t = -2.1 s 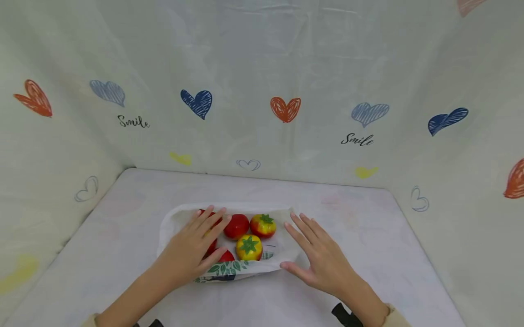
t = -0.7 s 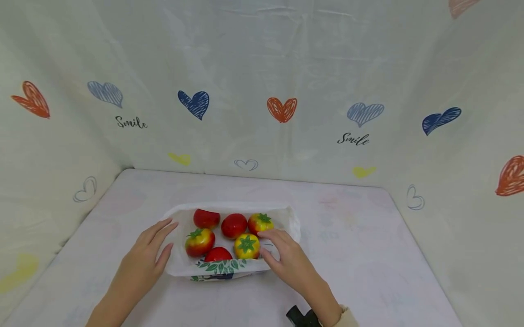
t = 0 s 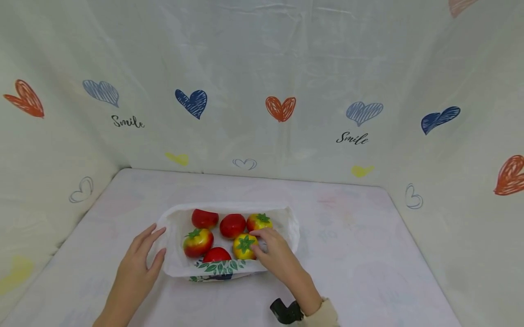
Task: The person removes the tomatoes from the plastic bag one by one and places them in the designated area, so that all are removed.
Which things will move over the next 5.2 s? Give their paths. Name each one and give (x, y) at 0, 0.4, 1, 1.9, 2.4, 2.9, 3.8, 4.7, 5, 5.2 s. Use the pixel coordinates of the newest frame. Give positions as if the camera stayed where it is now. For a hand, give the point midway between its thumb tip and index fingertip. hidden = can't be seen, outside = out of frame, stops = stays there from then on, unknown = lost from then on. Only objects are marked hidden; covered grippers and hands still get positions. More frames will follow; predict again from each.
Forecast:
red and yellow tomato: (245, 247) (245, 247) (245, 247) (241, 250) (242, 249) (244, 248) (257, 244) (286, 237) (295, 237) (301, 236)
right hand: (247, 244) (248, 245) (246, 244) (237, 246) (239, 246) (242, 243) (256, 239) (288, 233) (298, 233) (303, 232)

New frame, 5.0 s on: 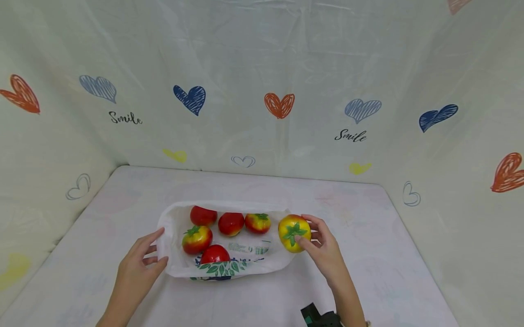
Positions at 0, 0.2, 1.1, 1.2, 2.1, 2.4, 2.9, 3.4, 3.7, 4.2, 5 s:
red and yellow tomato: (294, 233) (299, 232) (316, 233) stops
right hand: (297, 230) (302, 229) (320, 229) (321, 229) (321, 233) (321, 233) (322, 233) (324, 231) (327, 230) (334, 230) (319, 234)

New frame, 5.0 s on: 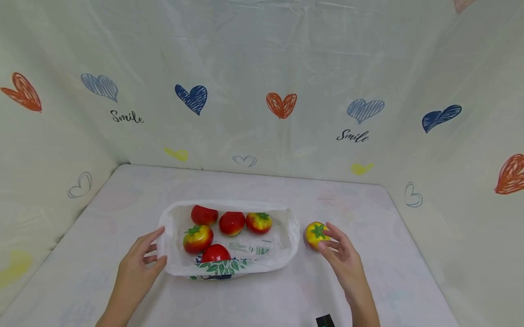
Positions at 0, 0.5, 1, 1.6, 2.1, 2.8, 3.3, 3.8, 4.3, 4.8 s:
right hand: (320, 235) (297, 239) (277, 240) (253, 243) (235, 245) (222, 247) (217, 251) (212, 255) (210, 262) (210, 262)

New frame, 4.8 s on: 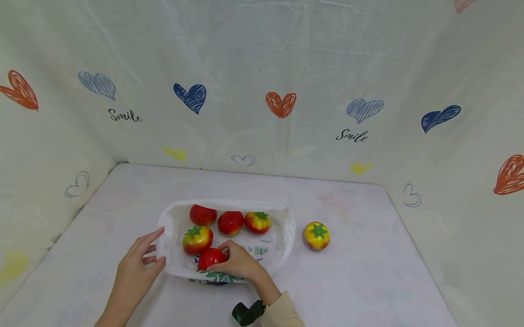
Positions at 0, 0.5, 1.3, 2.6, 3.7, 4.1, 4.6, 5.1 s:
red and yellow tomato: (212, 261) (216, 259) (228, 251) (280, 234) (330, 229) (343, 231) (349, 238) (345, 239)
right hand: (209, 263) (212, 260) (226, 249) (281, 234) (334, 228) (346, 230) (350, 236) (345, 237)

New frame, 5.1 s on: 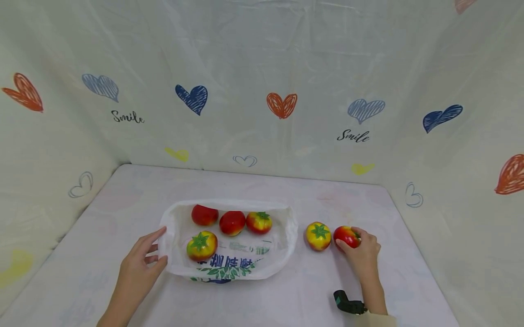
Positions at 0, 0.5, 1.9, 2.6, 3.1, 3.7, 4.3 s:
red and yellow tomato: (346, 239) (342, 239) (337, 233) stops
right hand: (347, 238) (349, 234) (338, 238) (336, 228) (322, 231) (298, 235) (273, 236)

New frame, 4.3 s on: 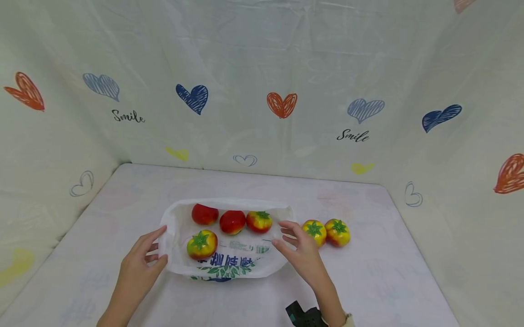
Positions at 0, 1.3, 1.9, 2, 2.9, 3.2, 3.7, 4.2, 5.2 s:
red and yellow tomato: (260, 222) (260, 222) (258, 222) (258, 222) (256, 224) (255, 225) (254, 228) (254, 232) (266, 238)
right hand: (273, 235) (256, 221) (257, 218) (257, 218) (255, 219) (254, 224) (252, 228) (251, 232) (261, 239)

